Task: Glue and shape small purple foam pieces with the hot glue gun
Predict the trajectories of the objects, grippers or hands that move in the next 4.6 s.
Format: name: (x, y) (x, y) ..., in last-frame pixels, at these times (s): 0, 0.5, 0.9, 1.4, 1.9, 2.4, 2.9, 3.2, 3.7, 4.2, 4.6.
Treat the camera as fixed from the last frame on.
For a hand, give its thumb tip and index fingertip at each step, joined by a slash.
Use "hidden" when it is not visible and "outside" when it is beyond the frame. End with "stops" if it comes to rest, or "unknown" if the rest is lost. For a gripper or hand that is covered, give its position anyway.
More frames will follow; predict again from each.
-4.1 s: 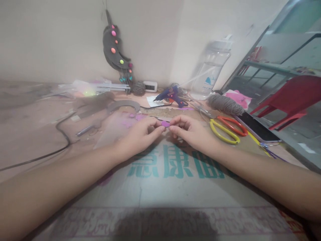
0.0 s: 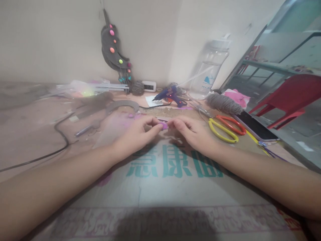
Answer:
left hand: (164, 125)/(161, 131) (164, 126)/(161, 133) (165, 128)/(162, 135) (165, 133)/(165, 127) (162, 131)/(163, 131) (161, 131)/(163, 122) (165, 128)/(162, 135) (164, 128)/(163, 134) (164, 125)/(161, 129) (165, 127)/(161, 131) (164, 125)/(159, 130)
right hand: (171, 123)/(167, 129) (170, 125)/(168, 128) (167, 128)/(168, 133) (169, 123)/(173, 130) (168, 127)/(172, 134) (170, 123)/(174, 131) (168, 127)/(171, 132) (168, 126)/(171, 132) (169, 126)/(168, 129) (169, 127)/(168, 129) (167, 129)/(168, 132)

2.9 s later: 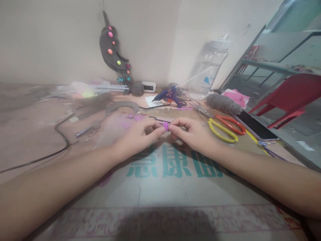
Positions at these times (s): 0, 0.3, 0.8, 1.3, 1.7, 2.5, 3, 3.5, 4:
small purple foam piece: (166, 126) (166, 126) (164, 125) (165, 127) (164, 126) (158, 119) stops
blue hot glue gun: (170, 95) (170, 95) (170, 95) (170, 95) (170, 95) (170, 95) (169, 93) (176, 90) (194, 117)
left hand: (165, 128)/(162, 135) (164, 128)/(163, 134) (164, 126)/(161, 129) (164, 127)/(161, 132) (163, 125)/(159, 130) (158, 117)/(156, 125) (157, 116)/(154, 125) (157, 116)/(154, 126) (154, 115)/(151, 126)
right hand: (168, 127)/(170, 133) (168, 127)/(171, 132) (168, 126)/(168, 129) (169, 127)/(168, 129) (167, 129)/(167, 132) (177, 124)/(174, 125) (174, 103)/(174, 94) (176, 97)/(178, 99) (182, 125)/(184, 126)

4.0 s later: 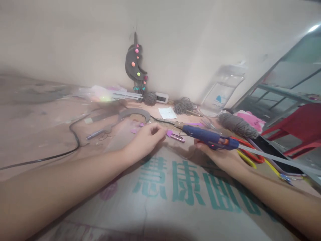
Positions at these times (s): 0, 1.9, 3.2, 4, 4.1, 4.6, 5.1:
blue hot glue gun: (211, 137) (204, 144) (204, 144) (204, 141) (204, 141) (228, 121) (182, 106)
right hand: (196, 143)/(196, 144) (194, 148)/(196, 151) (193, 148)/(195, 150) (194, 144)/(196, 147) (195, 144)/(195, 145) (219, 123)/(206, 134) (182, 111)/(183, 110)

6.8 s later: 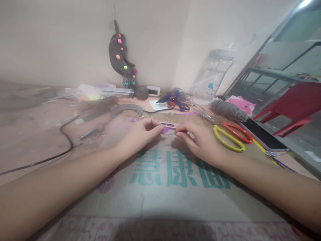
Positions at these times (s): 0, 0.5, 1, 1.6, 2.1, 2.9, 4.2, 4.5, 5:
small purple foam piece: (165, 130) (165, 134) (164, 130) (167, 132) (161, 127) (161, 131) (169, 137) stops
short grey yarn strand: (172, 137) (171, 140) (183, 127) (174, 133) hidden hidden hidden (159, 131) (161, 131)
left hand: (166, 127)/(162, 132) (165, 130)/(167, 130) (164, 128)/(165, 126) (166, 129)/(167, 127) (162, 125)/(161, 124) (166, 130)/(166, 125) (168, 135)/(171, 136) (169, 135)/(173, 134) (172, 137)/(173, 134)
right hand: (178, 132)/(176, 136) (176, 135)/(174, 137) (187, 122)/(182, 122) (170, 137)/(166, 130) (172, 140)/(172, 145) (178, 140)/(172, 137) (174, 136)/(174, 139) stops

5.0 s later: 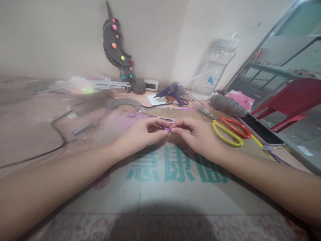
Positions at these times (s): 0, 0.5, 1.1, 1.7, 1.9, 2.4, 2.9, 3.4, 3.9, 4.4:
small purple foam piece: (168, 130) (166, 128) (167, 127) (168, 130) (169, 126) (170, 127) (170, 127) (173, 123) (173, 123) (177, 120)
left hand: (170, 132)/(171, 129) (168, 130)/(170, 126) (167, 129)/(168, 124) (168, 131)/(173, 127) (169, 128)/(172, 122) (166, 133)/(169, 129) (165, 132)/(168, 132) (158, 119)/(163, 117) (163, 123)/(162, 128) (150, 114)/(151, 113)
right hand: (173, 129)/(171, 132) (170, 131)/(170, 127) (172, 129)/(172, 132) (171, 128)/(172, 134) (172, 127)/(173, 132) (171, 127)/(172, 133) (171, 126)/(173, 133) (175, 122)/(177, 130) (174, 122)/(177, 130) (179, 119)/(182, 127)

